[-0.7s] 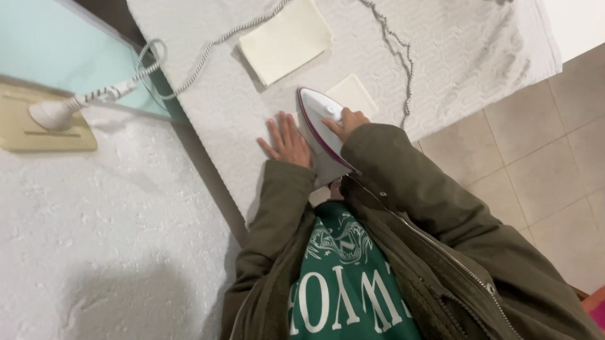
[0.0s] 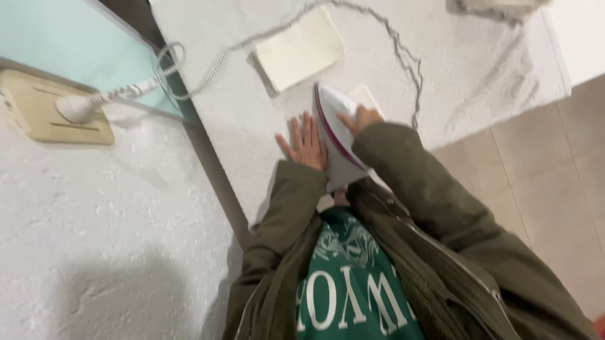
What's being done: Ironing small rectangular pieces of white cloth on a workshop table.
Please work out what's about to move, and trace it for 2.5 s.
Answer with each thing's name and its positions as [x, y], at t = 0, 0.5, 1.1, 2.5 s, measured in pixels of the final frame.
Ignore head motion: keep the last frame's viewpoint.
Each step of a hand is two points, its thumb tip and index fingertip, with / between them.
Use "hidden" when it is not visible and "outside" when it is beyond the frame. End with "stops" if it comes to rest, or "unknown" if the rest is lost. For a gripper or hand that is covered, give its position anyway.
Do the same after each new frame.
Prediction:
white and magenta clothes iron: [341, 123] [352, 117] [359, 110] [379, 102]
right hand: [336, 113]/[357, 114] [349, 110]/[368, 111] [355, 99]/[374, 105] [379, 90]/[397, 97]

